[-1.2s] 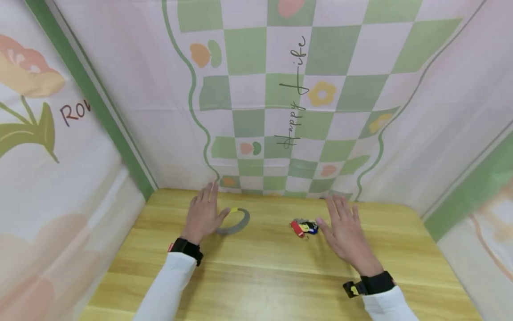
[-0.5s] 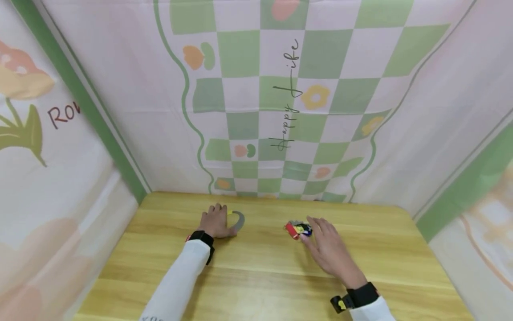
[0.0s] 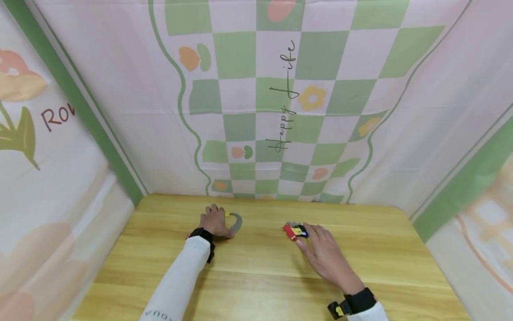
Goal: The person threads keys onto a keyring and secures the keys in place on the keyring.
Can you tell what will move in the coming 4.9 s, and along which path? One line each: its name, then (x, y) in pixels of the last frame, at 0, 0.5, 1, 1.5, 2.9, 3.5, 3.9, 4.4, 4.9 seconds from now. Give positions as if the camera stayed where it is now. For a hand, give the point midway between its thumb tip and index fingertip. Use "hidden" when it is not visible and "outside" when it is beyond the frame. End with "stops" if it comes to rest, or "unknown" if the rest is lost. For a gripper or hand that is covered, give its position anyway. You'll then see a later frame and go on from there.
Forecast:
metal key organizer ring with yellow handle: (228, 224) (230, 221) (231, 221) (233, 216) (236, 209) (242, 208) (248, 210) stops
left hand: (239, 225) (242, 221) (248, 219) (246, 215) (249, 206) (254, 207) (261, 209) stops
right hand: (311, 232) (310, 232) (311, 232) (313, 229) (308, 230) (310, 222) (310, 219) (311, 214) (305, 214)

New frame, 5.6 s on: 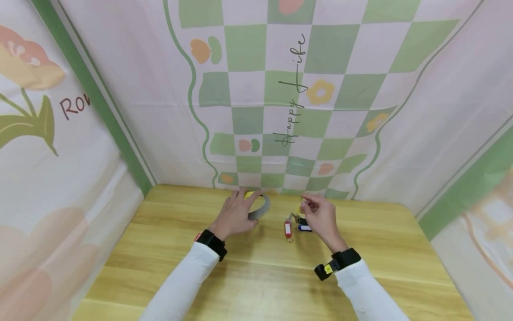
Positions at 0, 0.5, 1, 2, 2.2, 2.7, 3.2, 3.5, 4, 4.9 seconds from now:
key with yellow tag: (301, 212) (299, 211) (306, 212) (287, 215) (283, 220) (279, 219) (277, 218) stops
right hand: (313, 200) (310, 202) (308, 203) (296, 207) (294, 207) (291, 207) stops

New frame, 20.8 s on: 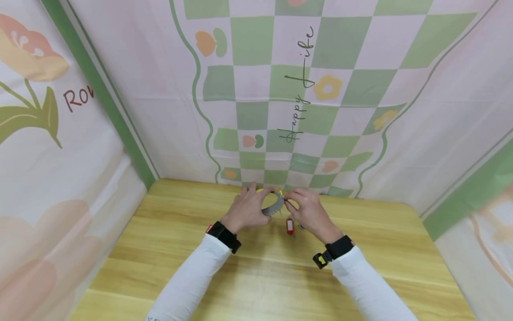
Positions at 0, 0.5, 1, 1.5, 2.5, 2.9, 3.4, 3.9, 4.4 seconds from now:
key with yellow tag: (280, 203) (279, 203) (279, 203) (274, 210) (276, 212) (273, 212) (272, 212) stops
right hand: (295, 201) (295, 201) (294, 201) (293, 202) (292, 199) (298, 204) (301, 228) (297, 233) (302, 215)

